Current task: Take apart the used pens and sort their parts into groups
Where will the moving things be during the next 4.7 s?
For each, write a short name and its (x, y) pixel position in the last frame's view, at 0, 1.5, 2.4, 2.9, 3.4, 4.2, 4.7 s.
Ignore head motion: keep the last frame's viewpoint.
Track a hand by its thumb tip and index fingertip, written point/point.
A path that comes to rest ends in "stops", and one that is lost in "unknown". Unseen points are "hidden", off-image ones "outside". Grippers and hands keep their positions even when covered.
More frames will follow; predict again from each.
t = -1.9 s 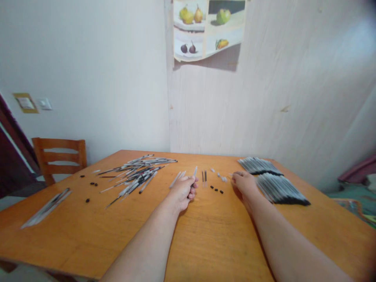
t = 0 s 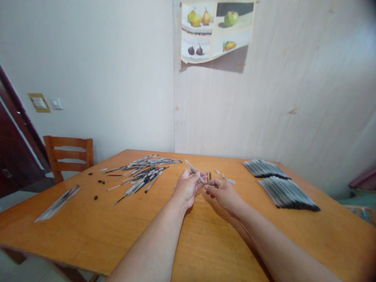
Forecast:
translucent pen barrel: (196, 172) (194, 172) (186, 174) (187, 174) (189, 174) (165, 166) (170, 169)
black ink refill: hidden hidden hidden hidden (201, 180) (212, 175) (210, 178)
small black pen tip: (207, 184) (206, 184) (228, 186) (229, 190) hidden hidden hidden
left hand: (201, 173)/(198, 173) (199, 172)/(196, 174) (190, 172)/(189, 173) (191, 172)/(190, 173) (194, 173)/(192, 174) (172, 166)/(171, 167) (174, 173)/(173, 170)
right hand: (204, 186)/(208, 190) (204, 184)/(208, 190) (231, 190)/(233, 193) (231, 191)/(233, 196) (210, 183)/(212, 191) (220, 182)/(221, 187) (213, 184)/(216, 189)

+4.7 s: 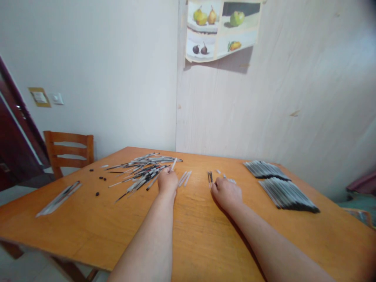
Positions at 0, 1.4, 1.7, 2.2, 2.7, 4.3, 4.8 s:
translucent pen barrel: (172, 168) (184, 179) (184, 179) (184, 179) (184, 179) (184, 179) hidden
translucent pen barrel: hidden hidden hidden hidden (135, 187) (216, 182) (200, 174)
clear pen cap: hidden hidden hidden hidden hidden (252, 170) (246, 178)
left hand: (175, 171)/(175, 169) (188, 182)/(184, 181) (188, 182)/(183, 180) (178, 176)/(173, 173) (155, 183)/(153, 180) (216, 181)/(217, 188) (201, 174)/(202, 177)
right hand: (214, 183)/(217, 189) (219, 181)/(220, 186) (220, 181)/(220, 186) (218, 180)/(219, 185) (218, 180)/(219, 185) (245, 166)/(241, 171) unknown

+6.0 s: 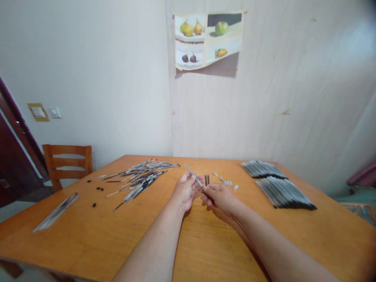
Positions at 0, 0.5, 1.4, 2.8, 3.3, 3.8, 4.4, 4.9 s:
translucent pen barrel: (194, 176) (193, 175) (193, 176) (186, 176) (187, 177) (188, 177) (182, 174) (165, 173)
black ink refill: hidden hidden hidden hidden hidden hidden (195, 180) (212, 178)
small black pen tip: (203, 190) (204, 186) (204, 186) (225, 182) (223, 188) (223, 182) hidden hidden
left hand: (195, 176)/(195, 176) (195, 175)/(194, 175) (195, 175)/(194, 176) (188, 175)/(187, 176) (189, 176)/(189, 177) (189, 176)/(189, 177) (184, 174)/(184, 175) (169, 173)/(169, 173)
right hand: (202, 187)/(204, 195) (203, 184)/(205, 193) (202, 186)/(206, 190) (225, 185)/(227, 188) (224, 191)/(223, 193) (224, 185)/(224, 190) (209, 186)/(209, 191) (218, 183)/(220, 188)

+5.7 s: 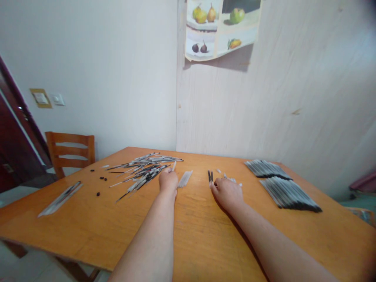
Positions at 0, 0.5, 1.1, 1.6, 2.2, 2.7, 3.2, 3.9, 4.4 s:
translucent pen barrel: (173, 170) (175, 174) (179, 177) stops
small black pen tip: hidden hidden (226, 177) (228, 177) (229, 190) stops
left hand: (176, 173)/(178, 170) (176, 176)/(173, 174) (181, 181)/(182, 179) (181, 180)/(182, 179) (178, 178)/(180, 174) (177, 176)/(178, 171) (211, 188)/(214, 181) (216, 190)/(214, 185) (217, 190)/(212, 184)
right hand: (212, 183)/(218, 189) (218, 181)/(219, 185) (226, 175)/(226, 180) (230, 175)/(229, 180) (243, 174)/(240, 179) (244, 173)/(239, 177) stops

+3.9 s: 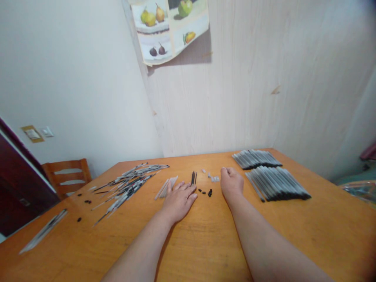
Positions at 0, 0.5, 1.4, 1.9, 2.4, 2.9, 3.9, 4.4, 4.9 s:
left hand: (196, 195)/(197, 189) (197, 195)/(195, 188) (197, 196)/(197, 187) (198, 196)/(197, 187) (198, 197)/(199, 189) (201, 199)/(204, 192) (206, 197)/(207, 195) (202, 195)/(206, 193) (192, 191)/(197, 188)
right hand: (225, 169)/(221, 174) (225, 169)/(221, 174) (224, 169)/(221, 174) (225, 169)/(221, 174) (225, 169)/(222, 174) (225, 169)/(221, 174) (226, 169)/(222, 174) (226, 169)/(223, 174) (232, 164)/(225, 166)

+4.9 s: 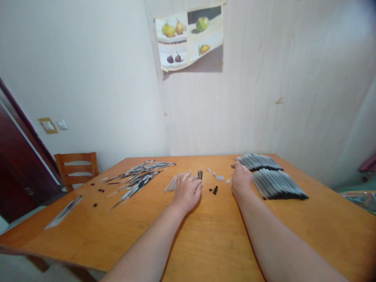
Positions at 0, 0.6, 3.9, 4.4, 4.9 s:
left hand: (200, 186)/(204, 184) (168, 192)/(172, 192) (144, 173)/(144, 173) (143, 175)/(144, 173) (142, 177)/(144, 176)
right hand: (237, 164)/(230, 167) (209, 169)/(211, 180) unknown

